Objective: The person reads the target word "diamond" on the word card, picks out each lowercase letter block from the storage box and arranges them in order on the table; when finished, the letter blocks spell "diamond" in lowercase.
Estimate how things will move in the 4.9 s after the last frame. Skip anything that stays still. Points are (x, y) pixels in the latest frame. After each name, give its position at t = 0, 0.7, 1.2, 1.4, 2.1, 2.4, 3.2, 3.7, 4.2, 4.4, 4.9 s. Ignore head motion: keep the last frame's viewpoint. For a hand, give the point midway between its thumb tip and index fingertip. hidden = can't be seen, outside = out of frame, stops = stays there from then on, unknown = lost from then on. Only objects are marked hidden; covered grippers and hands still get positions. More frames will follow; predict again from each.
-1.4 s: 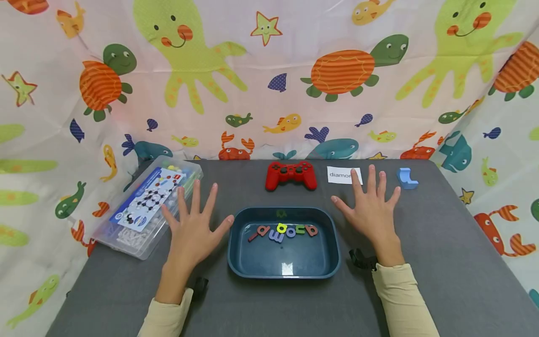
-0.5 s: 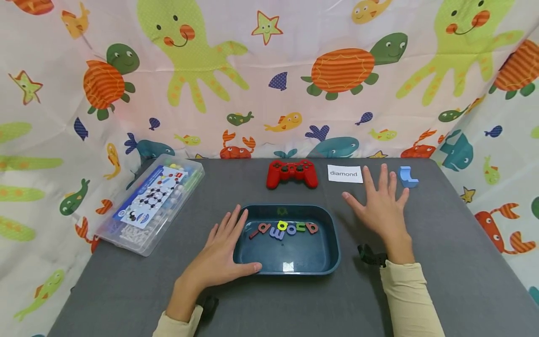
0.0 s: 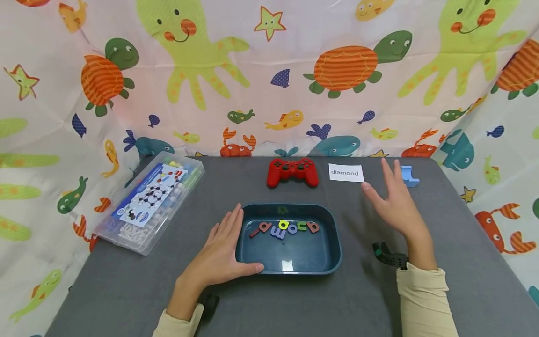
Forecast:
right hand: (373, 172) (337, 157) (293, 172) (281, 183) (263, 210) (259, 218) (258, 230) (258, 235) (261, 235) (261, 236) (256, 233)

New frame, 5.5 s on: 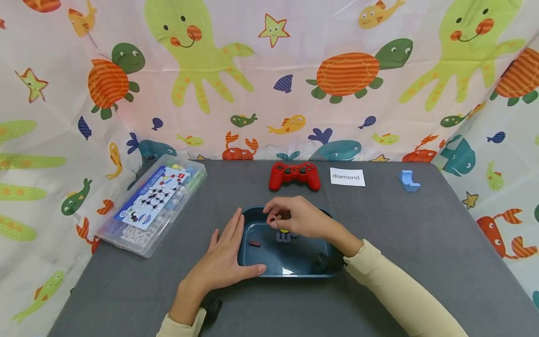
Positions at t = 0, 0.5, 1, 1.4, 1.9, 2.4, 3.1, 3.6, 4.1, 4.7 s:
red letter d block: (273, 220) (300, 206) (333, 203) (345, 210) (344, 216) stops
right hand: (270, 219) (298, 208) (331, 200) (345, 207) (345, 215) (344, 217) (348, 190) (334, 173) (305, 162) (257, 192)

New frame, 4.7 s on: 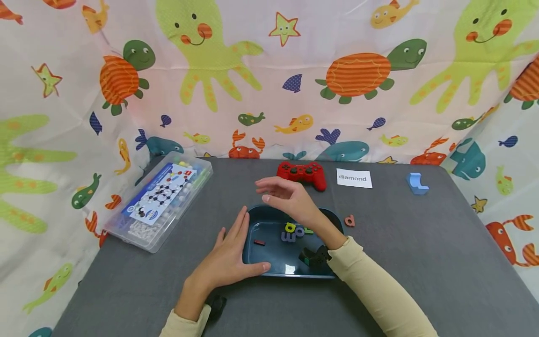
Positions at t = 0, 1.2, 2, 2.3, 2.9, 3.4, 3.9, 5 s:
red letter i block: (259, 242) (259, 243) (260, 235) (263, 229) (285, 223) (306, 211) (327, 203) (356, 208)
right hand: (264, 191) (257, 244) (261, 236) (264, 231) (284, 224) (305, 212) (327, 205) (354, 208)

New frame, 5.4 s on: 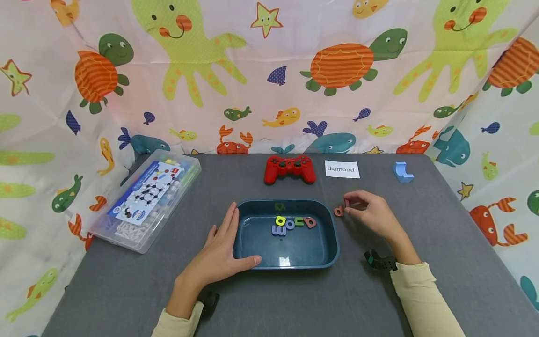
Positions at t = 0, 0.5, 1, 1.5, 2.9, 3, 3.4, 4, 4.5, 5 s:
right hand: (347, 203) (346, 209) (345, 210) (344, 210) (346, 211) (346, 211) (345, 210) (346, 210) (356, 193) (370, 162)

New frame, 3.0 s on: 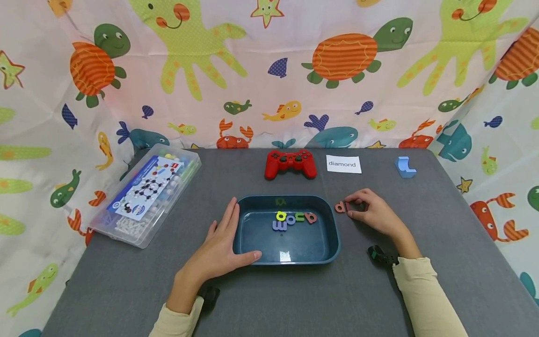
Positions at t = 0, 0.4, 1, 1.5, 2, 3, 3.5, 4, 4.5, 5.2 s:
right hand: (348, 206) (347, 206) (347, 206) (358, 188) (372, 157) (306, 164) (276, 190) (268, 212) (270, 219) (277, 221)

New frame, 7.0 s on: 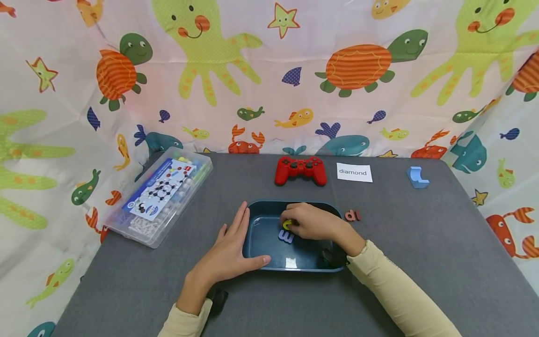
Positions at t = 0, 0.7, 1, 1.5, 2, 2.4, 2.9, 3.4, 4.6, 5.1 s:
yellow letter a block: (287, 225) (286, 221) (288, 217) (299, 207) (316, 201) (327, 200) (337, 198) (349, 194) (365, 197) (368, 206)
right hand: (286, 227) (283, 221) (286, 218) (299, 209) (317, 203) (327, 202) (339, 199) (351, 196) (366, 198) (370, 208)

